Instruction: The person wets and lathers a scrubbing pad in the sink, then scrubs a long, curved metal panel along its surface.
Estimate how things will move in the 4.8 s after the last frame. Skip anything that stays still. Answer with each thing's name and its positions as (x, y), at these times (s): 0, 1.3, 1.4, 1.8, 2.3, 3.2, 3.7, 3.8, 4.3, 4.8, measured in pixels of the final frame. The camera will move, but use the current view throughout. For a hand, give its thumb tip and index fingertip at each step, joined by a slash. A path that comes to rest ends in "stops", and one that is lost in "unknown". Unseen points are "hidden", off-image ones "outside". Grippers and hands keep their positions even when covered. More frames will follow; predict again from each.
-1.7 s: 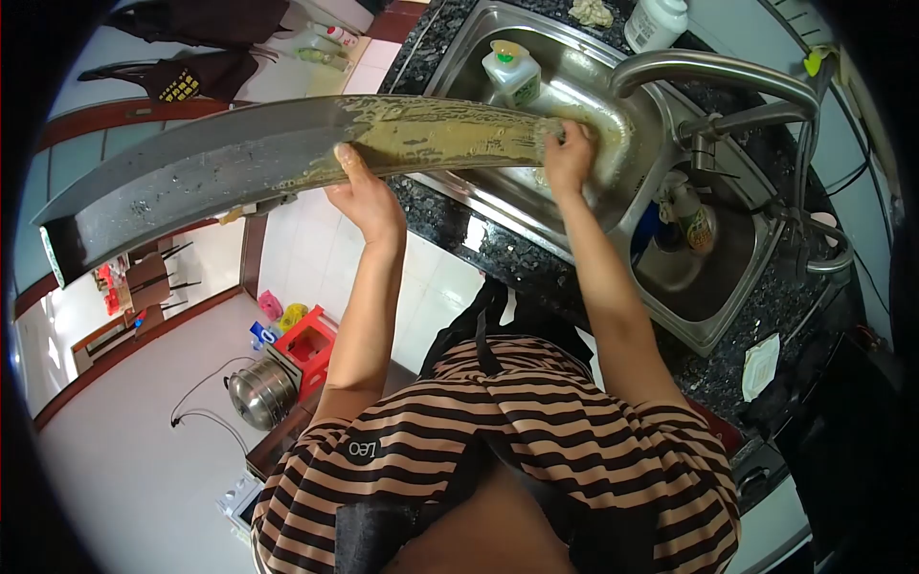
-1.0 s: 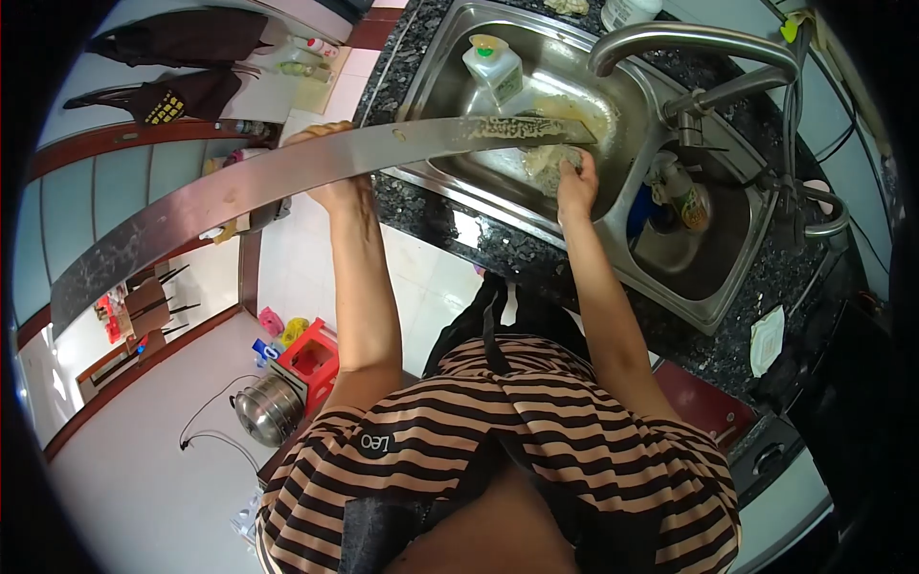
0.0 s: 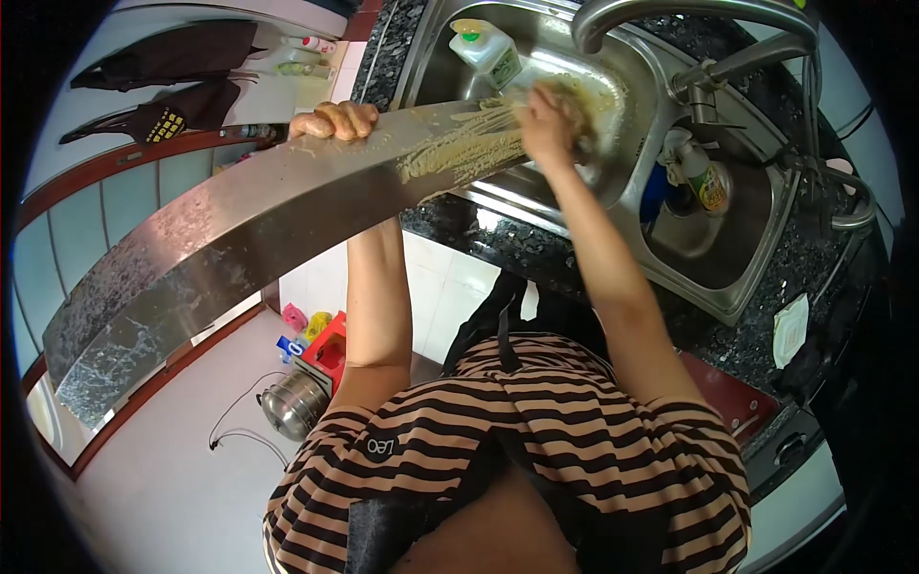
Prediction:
long curved metal panel: (294, 198) (275, 155) (231, 167) (99, 231) (40, 253) (216, 231) (298, 192) (317, 176) (374, 151) (382, 153)
gray scrubbing pad: (572, 118) (569, 195) (577, 192) (551, 172) (551, 172) (551, 172) (536, 169) (550, 164) (571, 163) (581, 124)
left hand: (305, 147)/(326, 128) (308, 106)/(339, 88) (263, 113)/(294, 93) (99, 159)/(114, 126) unknown
right hand: (517, 105)/(524, 89) (543, 123)/(541, 128) (558, 126)/(561, 134) (547, 105)/(546, 100) (597, 178)/(592, 171) (448, 230)/(447, 216) (537, 162)/(543, 149) (547, 175)/(549, 154) (572, 172)/(568, 166) (605, 125)/(590, 101)

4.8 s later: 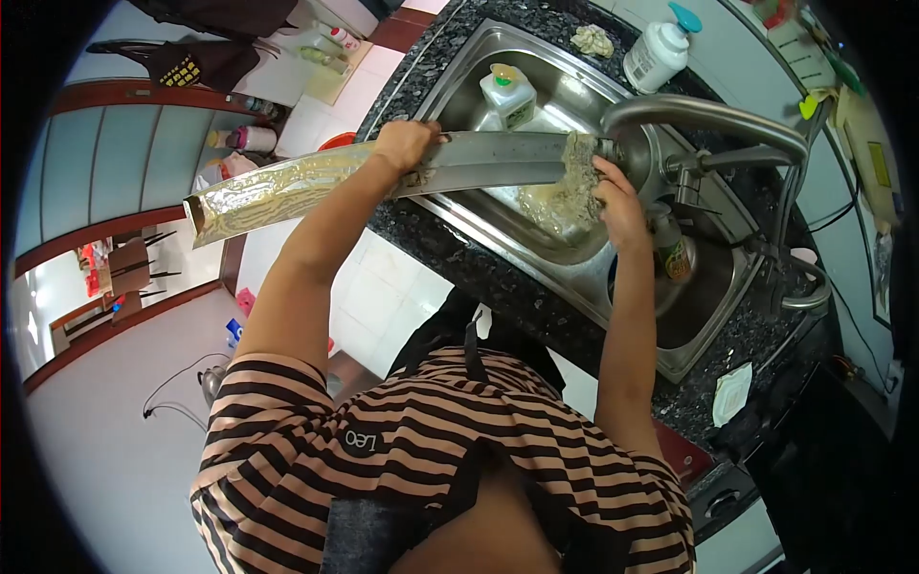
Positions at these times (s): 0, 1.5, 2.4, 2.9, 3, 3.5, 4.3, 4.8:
long curved metal panel: (395, 166) (408, 159) (368, 166) (355, 168) (358, 166) (358, 167) (362, 166) (369, 165)
gray scrubbing pad: (577, 184) (526, 117) (487, 143) (488, 146) (433, 148) (436, 155) (430, 144) (485, 142)
left hand: (444, 139)/(427, 134) (501, 68)/(510, 65) (421, 168)/(430, 175) (353, 177)/(359, 174) (361, 177)/(363, 172) (367, 173)/(368, 168) stops
right hand: (599, 190)/(591, 166) (531, 85)/(539, 75) (476, 150)/(474, 135) (476, 154)/(467, 144) (410, 162)/(401, 157) (417, 169)/(415, 169) (408, 150)/(407, 148) (464, 145)/(459, 139)

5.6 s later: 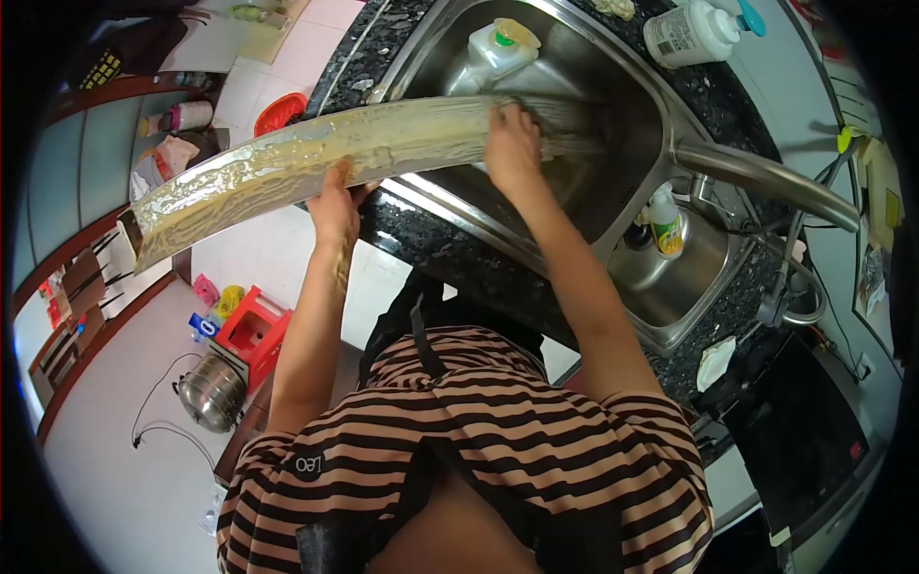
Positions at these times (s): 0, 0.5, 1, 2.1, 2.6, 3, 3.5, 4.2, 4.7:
long curved metal panel: (352, 146) (348, 149) (342, 153) (334, 156) (338, 151) (339, 149) (344, 148) (338, 146) (330, 143)
gray scrubbing pad: (517, 118) (582, 126) (563, 137) (581, 127) (554, 148) (499, 150) (572, 172) (498, 164) (455, 157)
right hand: (506, 126)/(511, 116) (567, 123)/(576, 121) (551, 142)/(560, 141) (575, 131)/(585, 133) (538, 155)/(541, 157) (506, 171)/(496, 159) (563, 175)/(564, 176) (503, 187)/(479, 173) (460, 175)/(429, 166)

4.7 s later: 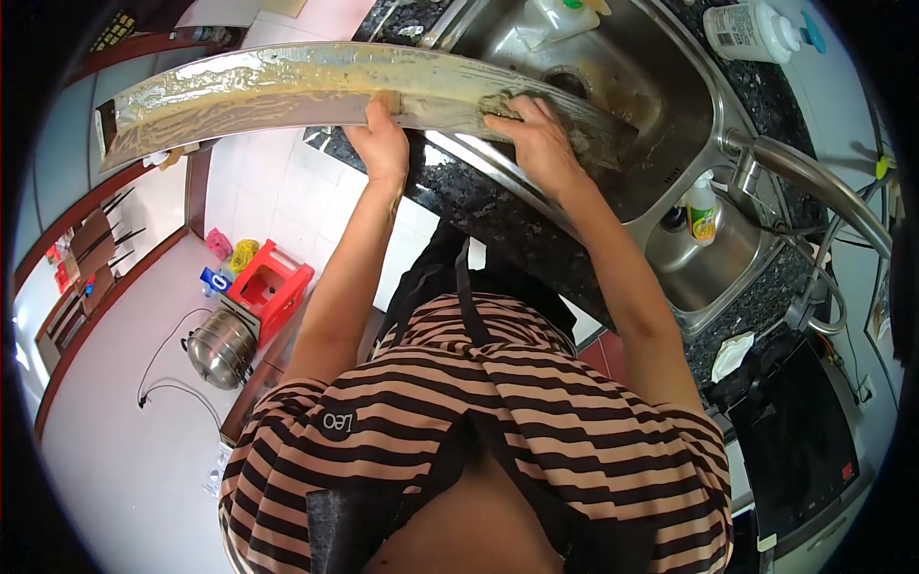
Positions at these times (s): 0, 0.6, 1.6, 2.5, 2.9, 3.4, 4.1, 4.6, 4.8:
long curved metal panel: (366, 86) (385, 90) (378, 108) (384, 104) (366, 106) (362, 89) (324, 53) (337, 28) (346, 60)
gray scrubbing pad: (503, 112) (592, 147) (620, 139) (619, 144) (609, 152) (588, 93) (581, 72) (608, 74) (599, 134)
left hand: (374, 98)/(378, 91) (365, 102)/(371, 91) (370, 121)/(359, 106) (380, 123)/(363, 103) (380, 128)/(369, 111) (354, 85)/(355, 60) (288, 60)/(332, 16) (283, 16)/outside (272, 42)/(294, 31)
right hand: (506, 131)/(474, 118) (585, 164)/(568, 145) (616, 148)/(615, 146) (602, 147)/(601, 145) (593, 157)/(595, 159) (576, 108)/(575, 92) (572, 95)/(571, 75) (594, 96)/(597, 75) (619, 119)/(618, 110)

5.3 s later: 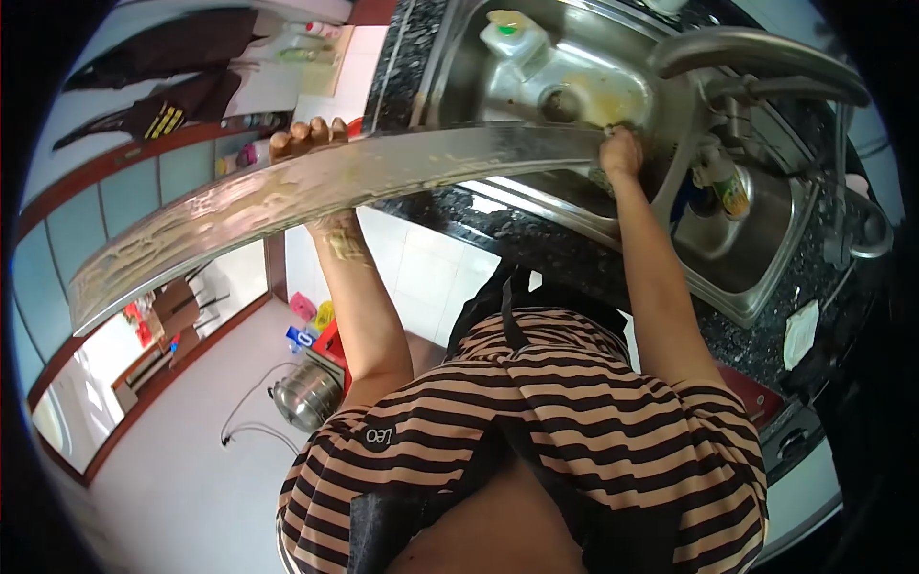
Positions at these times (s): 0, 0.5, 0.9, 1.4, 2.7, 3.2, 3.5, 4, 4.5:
long curved metal panel: (323, 179) (319, 208) (332, 200) (303, 211) (305, 168) (272, 178) (259, 190) (301, 183) (335, 172)
gray scrubbing pad: (610, 151) (464, 136) (573, 124) (580, 126) (626, 140) (509, 101) (453, 114) (507, 106) (583, 119)
left hand: (274, 161)/(285, 144) (257, 175)/(268, 191) (262, 170)/(272, 192) (200, 278)/(211, 205) (207, 221)/(209, 191) (207, 240)/(209, 191) (221, 235)/(218, 190) (237, 234)/(236, 202) (247, 236)/(246, 203)
right hand: (613, 137)/(611, 133) (470, 150)/(460, 133) (562, 128)/(556, 118) (573, 128)/(575, 113) (618, 105)/(624, 100) (476, 70)/(490, 46) (421, 100)/(419, 82) (479, 88)/(478, 77) (579, 78)/(585, 72)

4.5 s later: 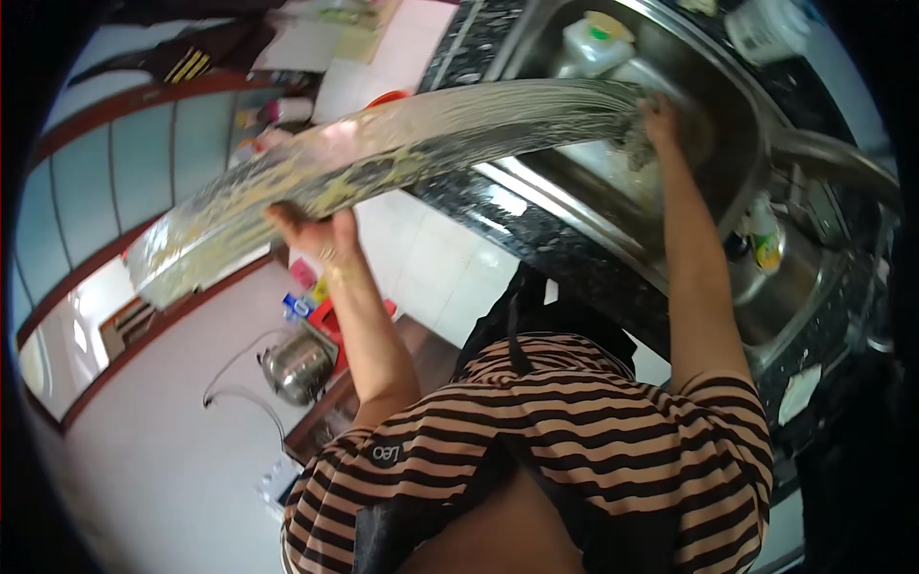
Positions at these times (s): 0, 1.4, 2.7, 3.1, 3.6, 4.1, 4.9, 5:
long curved metal panel: (381, 151) (438, 139) (422, 143) (393, 152) (365, 162) (409, 169) (413, 142) (403, 144)
gray scrubbing pad: (639, 141) (648, 144) (614, 126) (569, 167) (561, 175) (695, 204) (680, 160) (671, 176)
left hand: (267, 210)/(270, 170) (298, 192)/(309, 153) (403, 142)/(392, 120) (415, 160)/(404, 137) (419, 203)/(396, 156) (441, 228)/(409, 148) (213, 222)/(243, 140) (200, 242)/(236, 139)
right hand: (644, 99)/(650, 94) (645, 110)/(647, 108) (595, 122)/(600, 104) (542, 105)/(538, 93) (517, 113)/(503, 89) (562, 127)/(562, 123) (674, 145)/(675, 138) (682, 142)/(684, 140)

